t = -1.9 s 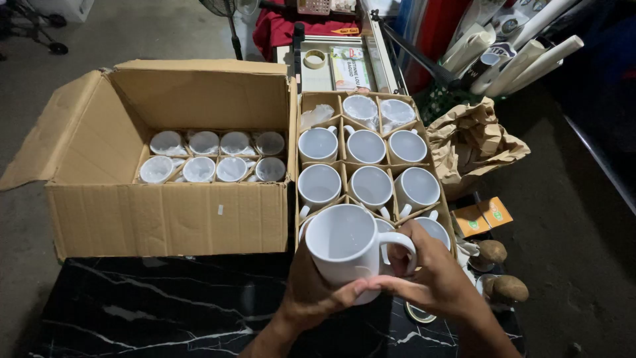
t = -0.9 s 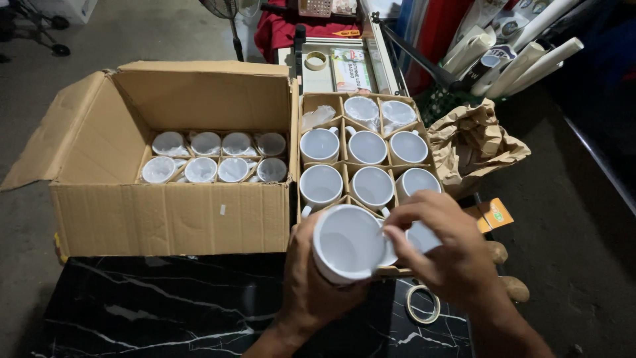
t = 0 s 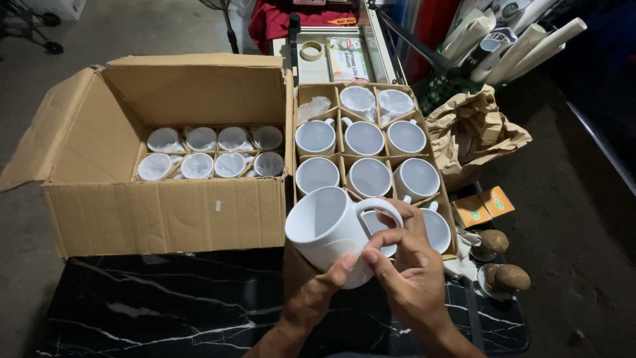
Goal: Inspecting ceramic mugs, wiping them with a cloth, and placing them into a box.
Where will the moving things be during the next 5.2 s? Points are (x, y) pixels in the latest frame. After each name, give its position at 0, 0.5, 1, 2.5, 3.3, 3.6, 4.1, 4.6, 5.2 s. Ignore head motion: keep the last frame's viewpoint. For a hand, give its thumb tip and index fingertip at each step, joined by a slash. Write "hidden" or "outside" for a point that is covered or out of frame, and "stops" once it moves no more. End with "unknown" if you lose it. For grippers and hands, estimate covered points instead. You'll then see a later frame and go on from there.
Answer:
white ceramic mug: (331, 237) (331, 237) (332, 241) (331, 241) (343, 262) (343, 78) (306, 88) (305, 103) (315, 100)
left hand: (347, 265)/(351, 251) (344, 263)/(354, 248) (354, 268)/(334, 233) (361, 276)/(306, 212) (311, 198)/(360, 204) (334, 228)/(327, 201) (327, 224)/(322, 205) (327, 222)/(323, 203) (331, 224)/(327, 206)
right hand: (365, 253)/(368, 249) (363, 249)/(367, 245) (365, 252)/(403, 234) (396, 239)/(393, 203) (360, 290)/(339, 212) (339, 106)/(370, 38) (308, 107)/(296, 63) (297, 119)/(294, 90) (364, 120)/(358, 114)

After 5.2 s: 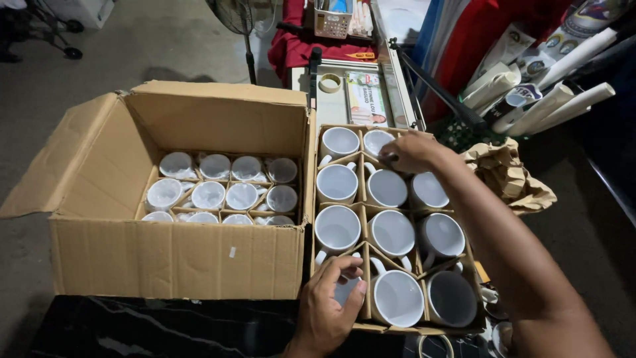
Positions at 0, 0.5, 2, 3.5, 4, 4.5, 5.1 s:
white ceramic mug: (379, 145) (388, 137) (385, 293) (380, 289) (378, 288) (375, 290) (384, 293)
clear plastic bag: (379, 147) (388, 139) (403, 306) (413, 295) (413, 295) (412, 296) (398, 304)
left hand: (364, 282)/(359, 261) (363, 281)/(359, 259) (344, 273)/(358, 242) (323, 264)/(357, 242) (323, 264)/(357, 242) (320, 264)/(355, 243) (329, 278)/(354, 244)
right hand: (390, 163)/(383, 155) (397, 153)/(395, 146) (419, 323)/(415, 290) unknown

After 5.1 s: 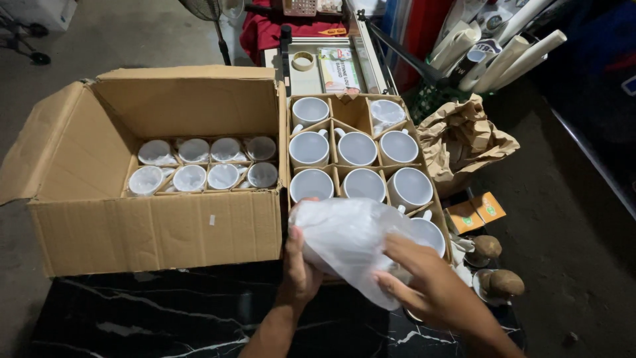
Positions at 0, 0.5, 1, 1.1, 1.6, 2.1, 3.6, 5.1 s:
white ceramic mug: (340, 237) (390, 227) (388, 213) (388, 213) (433, 218) (443, 255) (322, 273) (369, 266)
clear plastic bag: (356, 247) (317, 226) (357, 264) (357, 264) (317, 153) hidden (352, 113) (352, 113)
white wiping cloth: (461, 259) (461, 259) (461, 259) (461, 259) (461, 259) (461, 259) (481, 258) (439, 275)
left hand: (290, 228)/(316, 200) (275, 219)/(272, 222) (359, 281)/(340, 240) (347, 275)/(338, 242) (304, 152)/(310, 142) (353, 119)/(350, 119) (287, 262)/(330, 252) (362, 313)/(339, 222)
right hand: (376, 280)/(369, 255) (418, 237)/(397, 216) (434, 225)/(404, 208) (435, 223)/(407, 207) (485, 235)/(459, 215) (496, 276)/(464, 254) (489, 267)/(498, 260) (395, 293)/(384, 277)

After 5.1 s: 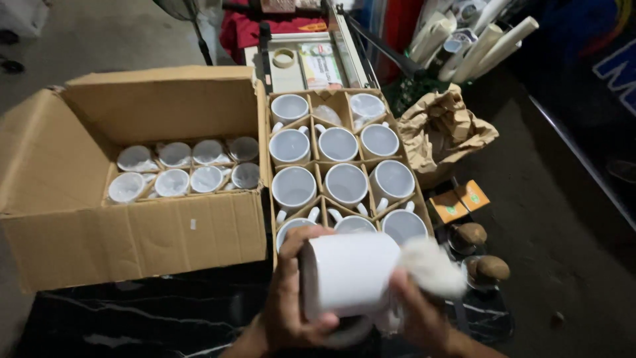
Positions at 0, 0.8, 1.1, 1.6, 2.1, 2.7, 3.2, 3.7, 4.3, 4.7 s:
white ceramic mug: (350, 273) (338, 261) (328, 278) (334, 260) (312, 238) (321, 243) (327, 188) (332, 93) (328, 104) (328, 105)
white wiping cloth: (427, 271) (392, 283) (367, 311) (413, 264) (468, 238) (418, 272) stops
left hand: (345, 322)/(318, 231) (322, 288)/(311, 215) (310, 270)/(312, 227) (333, 296)/(297, 233) (264, 223)/(292, 209) (273, 222)/(305, 204) (281, 221)/(316, 208) (316, 235)/(316, 213) (312, 230)/(313, 210) (308, 229)/(311, 209)
right hand: (383, 293)/(373, 277) (343, 310)/(335, 291) (349, 327)/(331, 307) (378, 272)/(370, 250) (459, 234)/(469, 232) (430, 254)/(454, 215) (354, 213)/(356, 157) (328, 73)/(355, 56) (309, 100)/(334, 82) (367, 119)/(366, 116)

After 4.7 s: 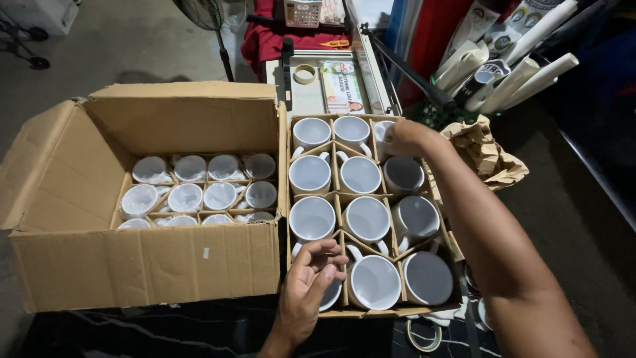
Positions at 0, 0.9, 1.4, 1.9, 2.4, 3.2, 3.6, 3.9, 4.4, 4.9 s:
white ceramic mug: (388, 136) (407, 122) (359, 272) (342, 313) (368, 315) (426, 265) (426, 252) (485, 240) (455, 245) (453, 253)
clear plastic bag: (386, 140) (407, 124) (373, 278) (362, 319) (373, 325) (360, 301) (390, 328) (357, 257) (411, 134) (388, 146)
left hand: (332, 267)/(335, 244) (330, 264)/(334, 240) (335, 266)/(332, 221) (294, 272)/(319, 239) (310, 273)/(341, 250) (268, 253)/(289, 250) (399, 324)/(357, 269) (343, 235)/(345, 235) (411, 130)/(409, 122) (417, 153)/(412, 151)
right hand: (389, 146)/(388, 143) (426, 149)/(418, 129) (414, 295)/(406, 248) (412, 314)/(402, 306) (392, 333)/(376, 303) (445, 285)/(420, 254) (458, 269)/(430, 248) (507, 266)/(485, 237) (469, 277)/(451, 251) (473, 291)/(454, 262)

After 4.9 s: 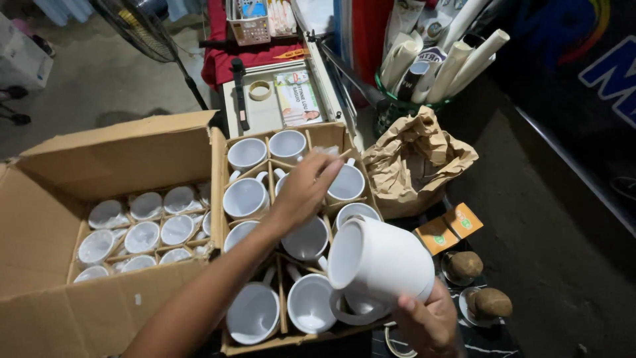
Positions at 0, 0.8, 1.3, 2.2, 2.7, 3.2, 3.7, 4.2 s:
white ceramic mug: (383, 263) (290, 319) (266, 330) (297, 335) (317, 337) outside outside outside
left hand: (336, 166)/(338, 164) outside/(283, 329) outside/(242, 293) (234, 342)/(278, 306) outside/(250, 316) outside/(243, 335) outside/(250, 333) outside/(251, 330)
right hand: (411, 296)/(398, 266) (297, 357)/(289, 304) (345, 336)/(335, 307) outside/(325, 310) outside/(362, 312) outside/(334, 350) outside outside

